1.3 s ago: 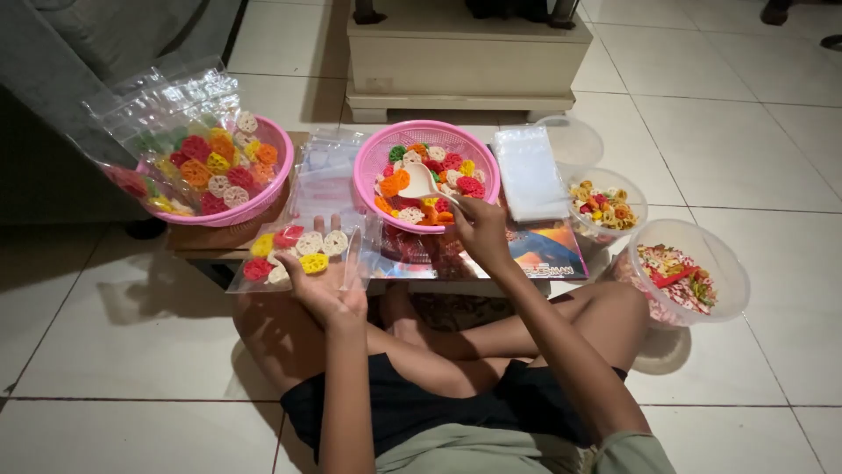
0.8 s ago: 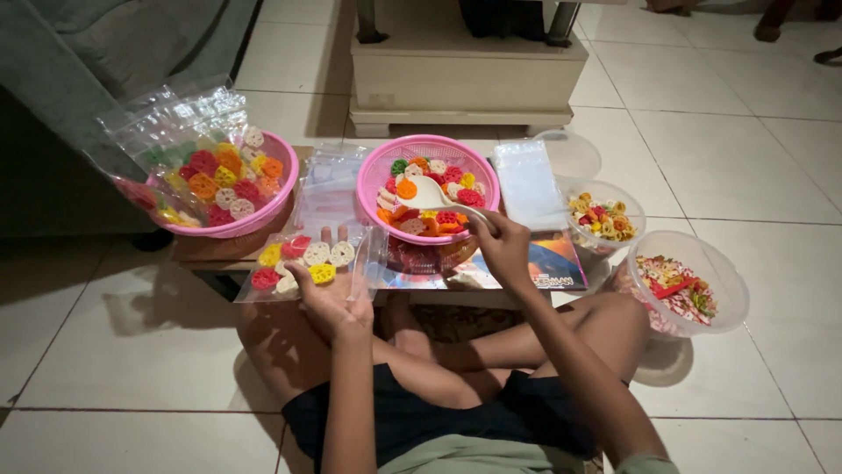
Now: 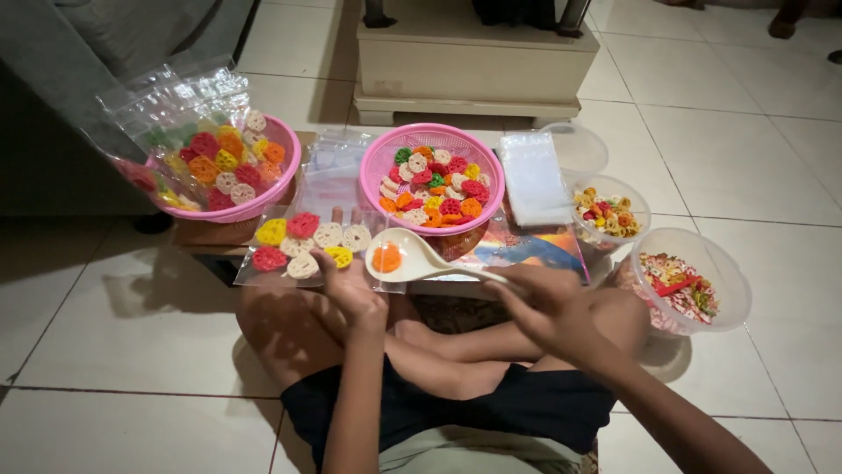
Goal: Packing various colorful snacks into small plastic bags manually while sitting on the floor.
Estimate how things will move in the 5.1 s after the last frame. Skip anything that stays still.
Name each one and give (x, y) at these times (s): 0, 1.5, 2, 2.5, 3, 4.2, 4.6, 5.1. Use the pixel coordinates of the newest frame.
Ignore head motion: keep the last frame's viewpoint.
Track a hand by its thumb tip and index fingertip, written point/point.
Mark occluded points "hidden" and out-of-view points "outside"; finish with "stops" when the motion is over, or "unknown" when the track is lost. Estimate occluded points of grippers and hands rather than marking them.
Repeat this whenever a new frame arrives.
white plastic spoon: (429, 265) (441, 191) stops
small clear zip bag of colorful crackers: (313, 248) (336, 236) (441, 184) (446, 204) (460, 236) (447, 264) (443, 268) (456, 264)
orange wheel cracker: (385, 259) (381, 233) (476, 160) (471, 165) (461, 198) (417, 244) (419, 248) (430, 234)
left hand: (309, 257)/(328, 221) (341, 230)/(346, 229) (389, 243)/(413, 223) (453, 262)/(439, 228) (451, 267)/(441, 230) (452, 264)/(434, 240) (438, 258)/(439, 245) (442, 253)/(444, 237)
right hand: (497, 286)/(485, 277) (406, 261)/(412, 241) (510, 134)/(498, 138) (463, 176)/(467, 182) (470, 203)/(471, 210) (469, 269)/(466, 246) (469, 279)/(465, 262) (482, 262)/(480, 251)

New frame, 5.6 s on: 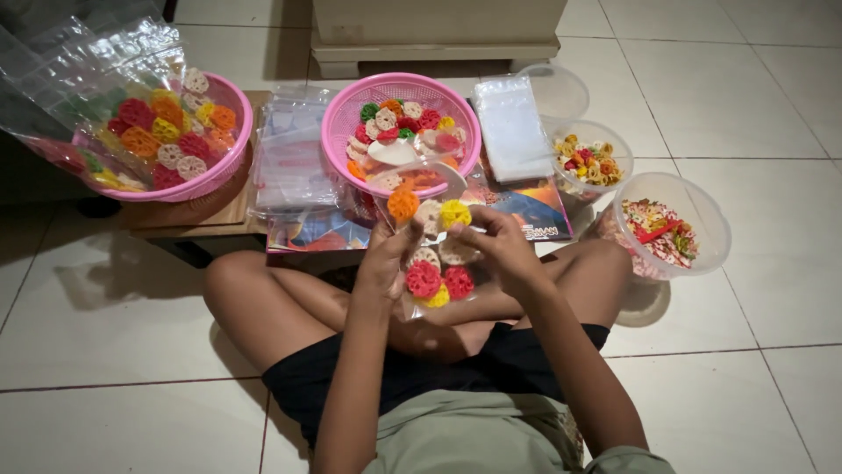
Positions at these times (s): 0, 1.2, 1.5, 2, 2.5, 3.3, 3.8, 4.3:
small clear zip bag of colorful crackers: (432, 237) (418, 201) (413, 196) (412, 200) (400, 202) (410, 201) (406, 205) (417, 217)
orange wheel cracker: (403, 203) (391, 183) (380, 180) (376, 195) (364, 212) (378, 216) (368, 211) (374, 206)
left hand: (415, 226)/(410, 212) (414, 209)/(414, 212) (431, 214)/(415, 199) (442, 231)/(422, 200) (439, 222)/(423, 198) (442, 220)/(439, 206) (441, 236)/(423, 203) (427, 216)/(413, 221)
right hand: (449, 232)/(450, 223) (450, 246)/(456, 233) (460, 234)/(459, 240) (472, 232)/(468, 241) (446, 258)/(448, 255) (466, 250)/(463, 249) (455, 250)/(455, 246) (447, 259)/(452, 256)

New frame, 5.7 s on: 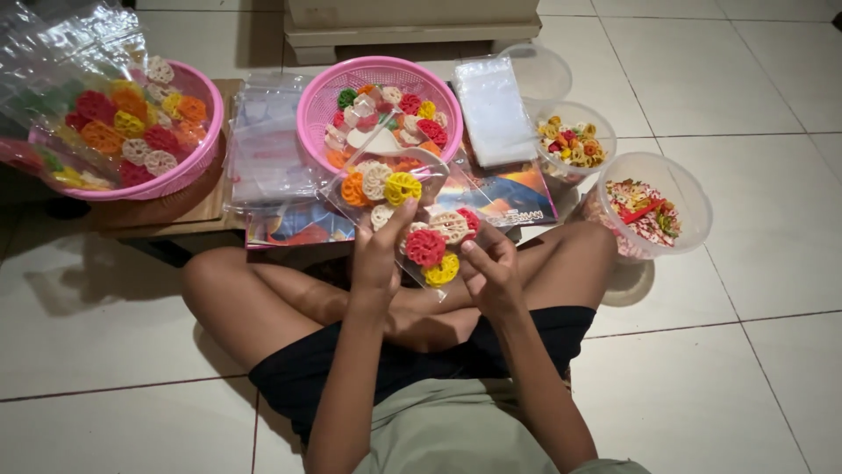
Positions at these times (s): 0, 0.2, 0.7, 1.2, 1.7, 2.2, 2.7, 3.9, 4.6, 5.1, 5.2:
small clear zip bag of colorful crackers: (404, 211) (402, 212) (398, 214) (404, 212) (421, 215) (419, 215) (429, 218) (405, 213) (403, 211) (405, 236) (406, 245)
orange wheel cracker: (355, 190) (353, 185) (352, 189) (357, 193) (376, 194) (375, 195) (384, 200) (354, 221) (350, 218) (366, 197) (377, 204)
left hand: (412, 201)/(404, 191) (371, 188)/(403, 185) (401, 197)/(380, 175) (419, 207)/(393, 184) (450, 222)/(419, 187) (448, 223)/(424, 194) (456, 228)/(438, 197) (438, 210)/(414, 195) (428, 207)/(398, 193) (412, 251)/(392, 208) (421, 257)/(407, 210)
right hand: (465, 242)/(460, 222) (455, 247)/(453, 227) (441, 247)/(442, 235) (455, 241)/(453, 233) (476, 233)/(475, 236) (476, 237)/(475, 228) (477, 235)/(478, 235) (438, 255)/(446, 235) (428, 241)/(434, 230) (459, 250)/(452, 229) (452, 260)/(445, 238)

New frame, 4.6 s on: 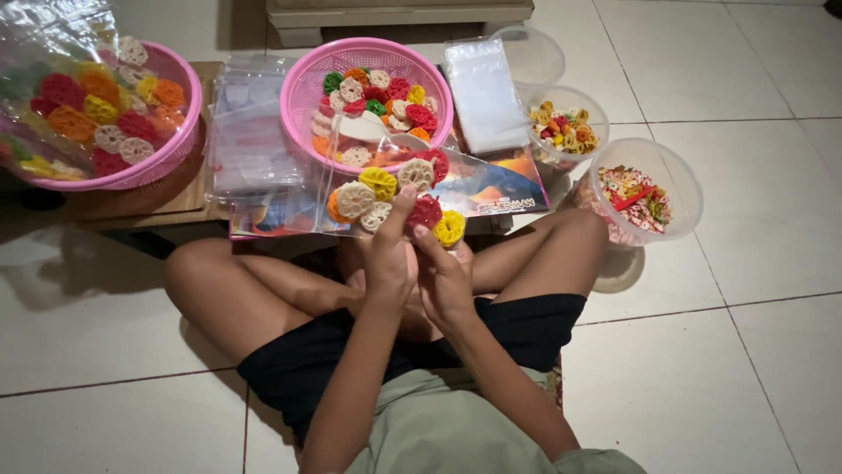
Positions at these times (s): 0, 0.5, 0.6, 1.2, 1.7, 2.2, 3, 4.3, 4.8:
small clear zip bag of colorful crackers: (392, 198) (394, 224) (395, 233) (428, 230) (423, 235) (417, 231) (417, 224) (423, 196) (414, 229)
orange wheel cracker: (337, 205) (354, 183) (365, 190) (404, 189) (396, 198) (388, 209) (397, 212) (399, 197) (393, 209)
left hand: (418, 194)/(387, 180) (402, 239)/(381, 195) (411, 246)/(396, 197) (426, 213)/(419, 197) (409, 188)/(419, 196) (416, 188)/(411, 205) (421, 216)/(408, 197) (433, 212)/(413, 181) (420, 227)/(408, 204)
right hand: (417, 229)/(424, 218) (450, 238)/(443, 217) (442, 249)/(436, 226) (463, 237)/(464, 233) (446, 227)/(446, 221) (439, 207)/(433, 196) (436, 225)/(441, 194) (453, 218)/(459, 217) (454, 200)/(452, 184)

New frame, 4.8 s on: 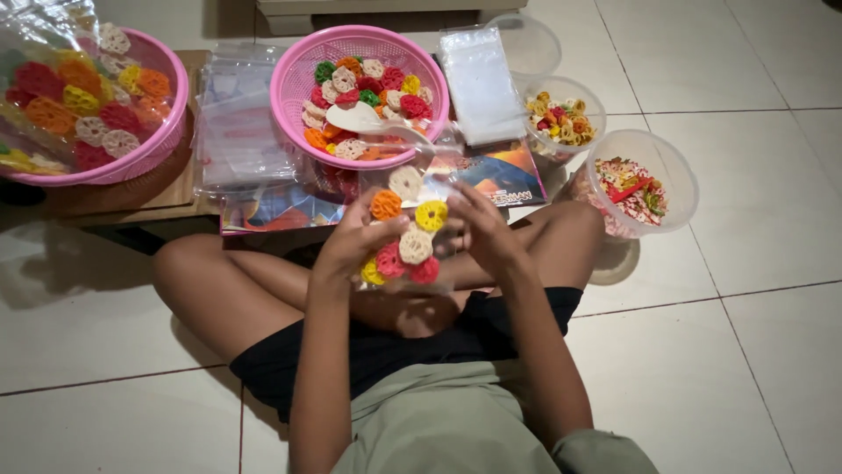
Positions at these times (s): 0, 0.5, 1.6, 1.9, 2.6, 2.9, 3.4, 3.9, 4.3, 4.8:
white plastic spoon: (374, 125) (374, 125) (374, 125) (368, 124) (348, 110) (355, 113) (420, 168) (399, 223) (381, 216) (395, 212)
small clear zip bag of colorful crackers: (407, 224) (375, 149) (293, 208) (276, 214) (269, 211) (255, 215) (250, 217) (271, 221) (285, 215) (272, 220)
orange wheel cracker: (385, 204) (401, 130) (313, 197) (291, 205) (285, 200) (270, 203) (262, 206) (289, 208) (304, 200) (280, 202)
red wheel cracker: (347, 97) (347, 97) (347, 97) (347, 97) (326, 104) (327, 107) (377, 162) (352, 224) (308, 206) (304, 198)
left hand: (413, 223)/(401, 199) (284, 193)/(330, 151) (228, 196)/(271, 171) (180, 201)/(240, 183) (183, 209)/(220, 209) (151, 202)/(215, 191) (152, 219)/(213, 186) (198, 217)/(238, 189) (220, 203)/(246, 187) (219, 206)/(247, 188)
right hand: (447, 195)/(445, 178) (439, 178)/(486, 141) (417, 179)/(424, 178) (395, 139)/(395, 132) (372, 134)/(377, 123) (389, 139)/(392, 131) (477, 188)/(470, 177) (480, 248)/(458, 223) (414, 212)/(416, 187) (454, 199)/(470, 204)

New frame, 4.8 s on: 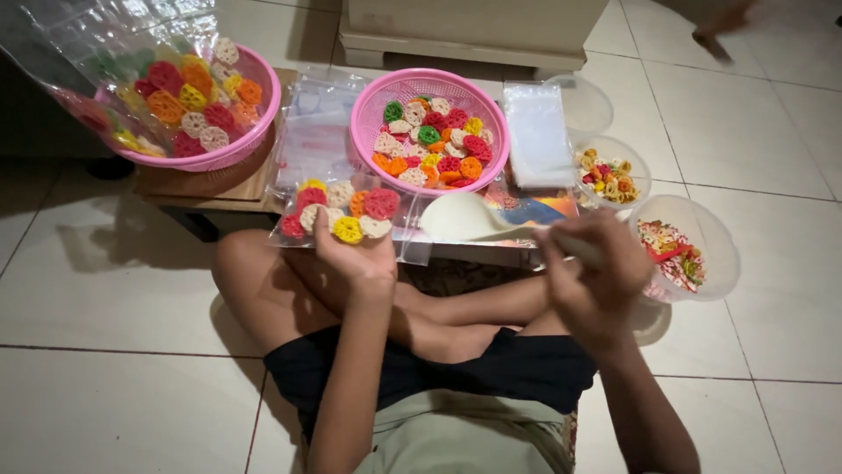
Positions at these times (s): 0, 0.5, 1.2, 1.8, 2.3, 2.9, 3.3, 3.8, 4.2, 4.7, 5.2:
white plastic spoon: (489, 226) (462, 157) (449, 141) stops
small clear zip bag of colorful crackers: (349, 217) (363, 195) (410, 208) (450, 203) (459, 211) (463, 212) (467, 208) (468, 215) (503, 230) (474, 280) (455, 248)
orange wheel cracker: (359, 203) (372, 179) (423, 196) (466, 185) (478, 193) (477, 192) (478, 187) (477, 193) (481, 233) (488, 291) (465, 257)
red wheel cracker: (382, 203) (394, 188) (445, 234) (483, 206) (495, 216) (496, 213) (498, 210) (493, 210) (490, 234) (485, 271) (470, 227)
left hand: (311, 197)/(330, 185) (349, 194)/(349, 180) (405, 189)/(408, 172) (461, 229)/(450, 219) (471, 256)/(465, 224) (482, 247)/(470, 224) (485, 250)/(467, 224) (479, 232)/(476, 245) (481, 262)/(469, 230) (433, 230)/(446, 252) (428, 208)/(423, 207)
right hand: (537, 225)/(554, 232) (475, 162)/(479, 160) (477, 214)/(484, 225) (515, 212)/(514, 223) (523, 223)/(527, 244) (524, 216)/(527, 234) (514, 221)/(517, 238) (505, 254)/(513, 245) (524, 205)/(519, 226) (519, 245)/(527, 272) (502, 216)/(493, 204)

